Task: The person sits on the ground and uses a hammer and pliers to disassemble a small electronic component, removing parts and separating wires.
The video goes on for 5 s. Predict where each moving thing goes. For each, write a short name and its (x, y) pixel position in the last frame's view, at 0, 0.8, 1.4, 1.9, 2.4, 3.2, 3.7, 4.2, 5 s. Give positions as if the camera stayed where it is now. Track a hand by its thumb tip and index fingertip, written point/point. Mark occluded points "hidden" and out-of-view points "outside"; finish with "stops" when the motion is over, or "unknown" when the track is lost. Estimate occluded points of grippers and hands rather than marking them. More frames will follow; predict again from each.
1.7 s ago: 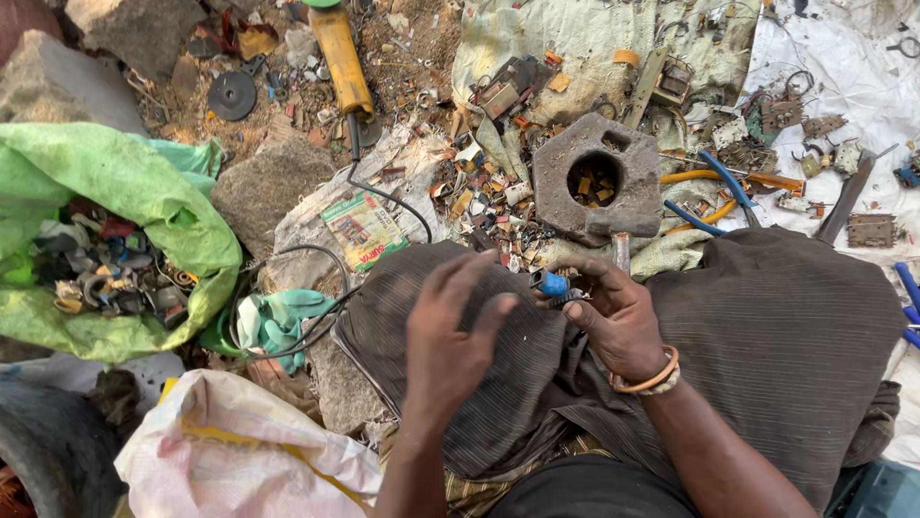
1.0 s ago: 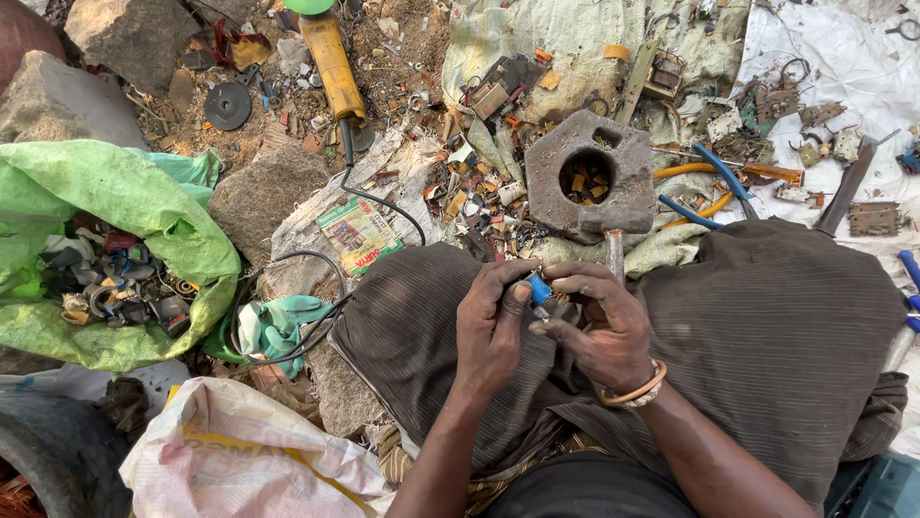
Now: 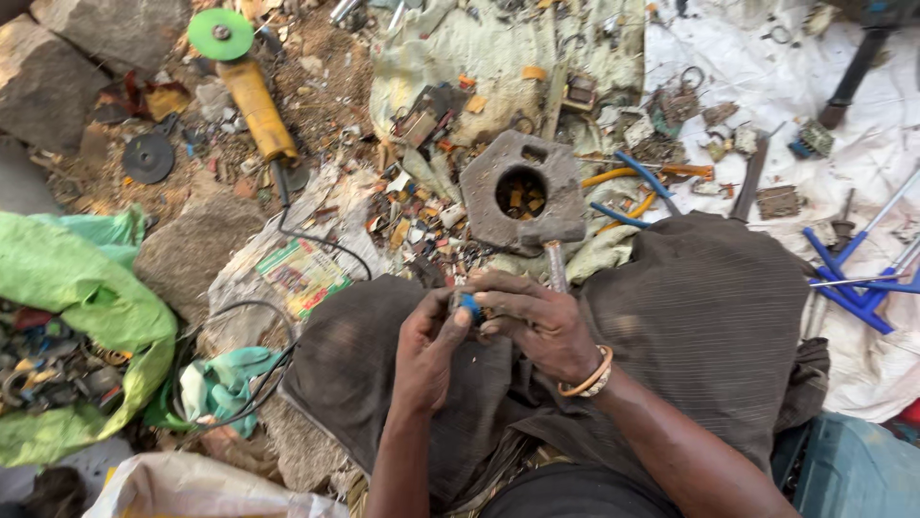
small blue electronic component: (469, 305) (450, 293) (440, 294) (415, 307) (425, 310) (454, 314) (457, 317) (458, 321) hidden
blue-handled metal snips: (657, 213) (678, 189) (652, 200) (547, 273) (528, 342) (508, 350) (508, 352) (512, 348) (586, 279)
left hand: (463, 311)/(470, 291) (465, 307)/(449, 273) (460, 305)/(441, 263) (438, 320)/(411, 280) (443, 326)/(418, 279) (469, 326)/(440, 291) (470, 333)/(449, 291) (461, 335)/(432, 276) (459, 255)/(458, 254)
right hand: (492, 328)/(485, 292) (693, 169)/(690, 166) (641, 277)/(651, 275) (576, 343)/(530, 271) (535, 405)/(503, 339) (518, 410)/(505, 332) (512, 413)/(501, 338) (514, 404)/(514, 340) (579, 321)/(563, 272)

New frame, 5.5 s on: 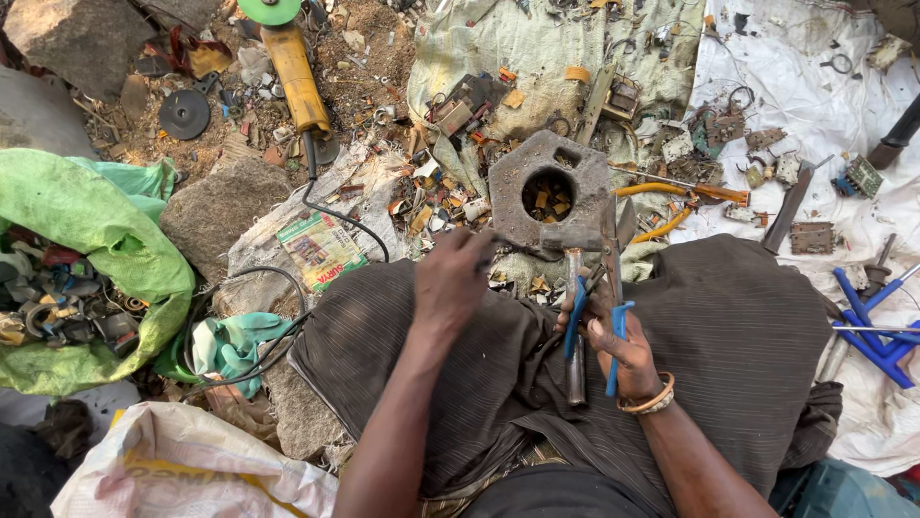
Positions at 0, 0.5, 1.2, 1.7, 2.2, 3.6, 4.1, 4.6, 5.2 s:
small blue electronic component: hidden (256, 296) (479, 262) (500, 274) (507, 289) hidden (171, 348) (483, 194) (505, 214)
blue-handled metal snips: (607, 288) (590, 300) (559, 332) (544, 325) (546, 329) (666, 273) (675, 259) (683, 228) (683, 228)
left hand: (474, 257)/(478, 248) (272, 296)/(270, 279) (477, 272)/(470, 247) (507, 295)/(495, 265) (514, 306)/(507, 276) (489, 255)/(487, 256) (153, 322)/(126, 308) (494, 211)/(493, 179) (503, 229)/(502, 201)
right hand: (595, 327)/(569, 302) (579, 341)/(557, 297) (555, 388)/(532, 325) (545, 394)/(529, 325) (540, 391)/(541, 317) (660, 291)/(635, 256) (666, 253)/(643, 240) (655, 231)/(646, 231) (562, 265)/(560, 259)

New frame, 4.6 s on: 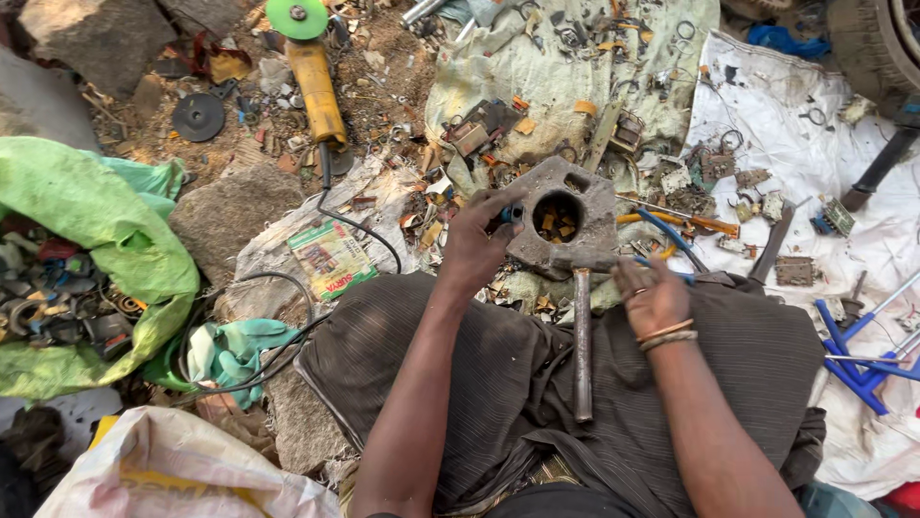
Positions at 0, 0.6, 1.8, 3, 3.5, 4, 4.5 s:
small blue electronic component: (510, 214) (517, 234) (512, 235) (521, 234) (523, 243) stops
metal-handled hammer: (582, 329) (593, 321) (573, 314) (576, 305) (582, 318) (577, 319) (571, 303)
left hand: (520, 231)/(521, 200) (514, 249)/(515, 222) (506, 234)/(519, 222) (518, 248)/(514, 232) (517, 253)/(521, 234) (514, 246)/(520, 232) (517, 252)/(516, 224)
right hand: (656, 260)/(645, 259) (574, 288)/(570, 281) (558, 294)/(569, 270) (561, 286)/(572, 263) (575, 284)/(570, 274) (571, 286)/(567, 278) (549, 287)/(565, 255)

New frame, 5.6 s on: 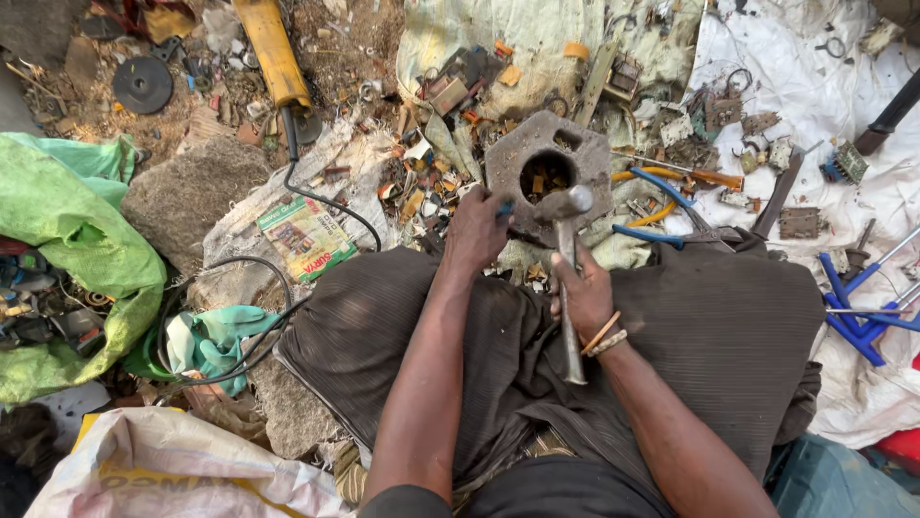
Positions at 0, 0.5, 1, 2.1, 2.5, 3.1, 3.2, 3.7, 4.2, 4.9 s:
small blue electronic component: (505, 209) (509, 215) (507, 220) (508, 216) (509, 216) (510, 216) (511, 221) (511, 221) (505, 218) (541, 233)
metal-handled hammer: (569, 285) (563, 290) (556, 293) (557, 286) (555, 286) (569, 284) (557, 284) (568, 281) (577, 290) (570, 306)
left hand: (506, 222)/(509, 207) (503, 222)/(506, 210) (502, 219)/(504, 214) (512, 227)/(505, 215) (511, 229)/(504, 210) (505, 226)/(506, 212) (503, 227)/(506, 211) (499, 226)/(503, 212) (507, 226)/(508, 207) (544, 246)/(541, 220)

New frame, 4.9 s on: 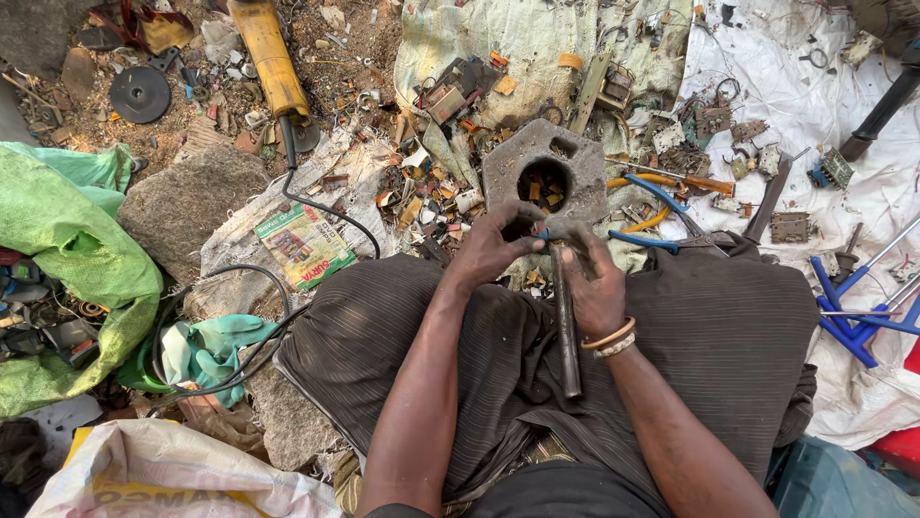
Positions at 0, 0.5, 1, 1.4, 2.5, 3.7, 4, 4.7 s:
small blue electronic component: (540, 233) (556, 243) (560, 249) (565, 246) (555, 254) (563, 247) (557, 258) (556, 250)
left hand: (544, 247)/(541, 220) (552, 252)/(550, 237) (545, 254)/(542, 248) (550, 252)/(547, 241) (533, 220)/(534, 222) (552, 245)/(550, 227) (553, 237)/(546, 237) (556, 234)/(542, 238)

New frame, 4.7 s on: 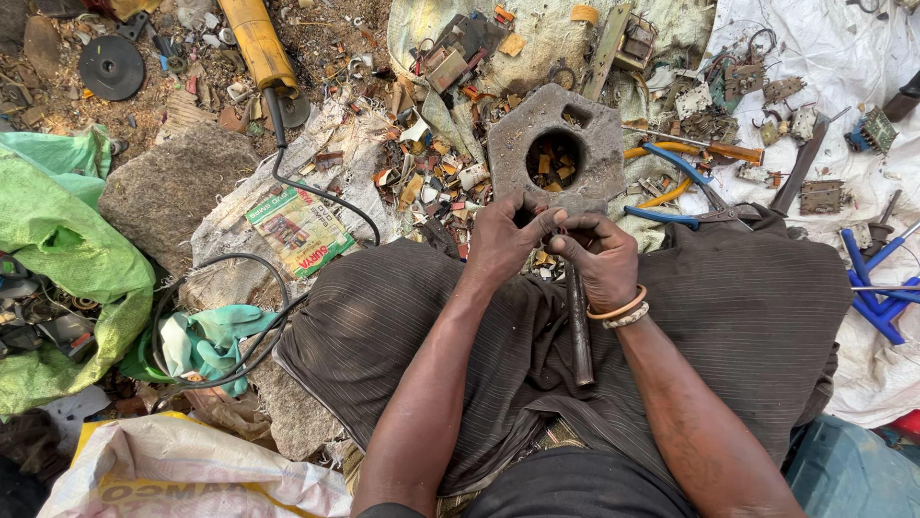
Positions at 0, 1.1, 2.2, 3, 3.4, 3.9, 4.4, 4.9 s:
small blue electronic component: (559, 230) (555, 232) (524, 201) (536, 198) (525, 196) (514, 195) (523, 191) (524, 197)
yellow-handled cutting pliers: (674, 164) (674, 164) (673, 148) (786, 153) (822, 127) (866, 213) (670, 301) (564, 324)
left hand: (559, 214)/(545, 217) (555, 238)/(550, 227) (537, 204)/(541, 200) (533, 192)/(543, 185) (522, 188)/(530, 179) (509, 184)/(517, 174) (514, 192)/(523, 178) (518, 205)/(518, 191)
right hand: (561, 239)/(563, 221) (565, 237)/(569, 225) (651, 151)/(650, 153) (784, 136)/(775, 151) (884, 209)/(880, 200) (806, 270)/(778, 254) (681, 358)/(666, 299) (574, 335)/(548, 294)

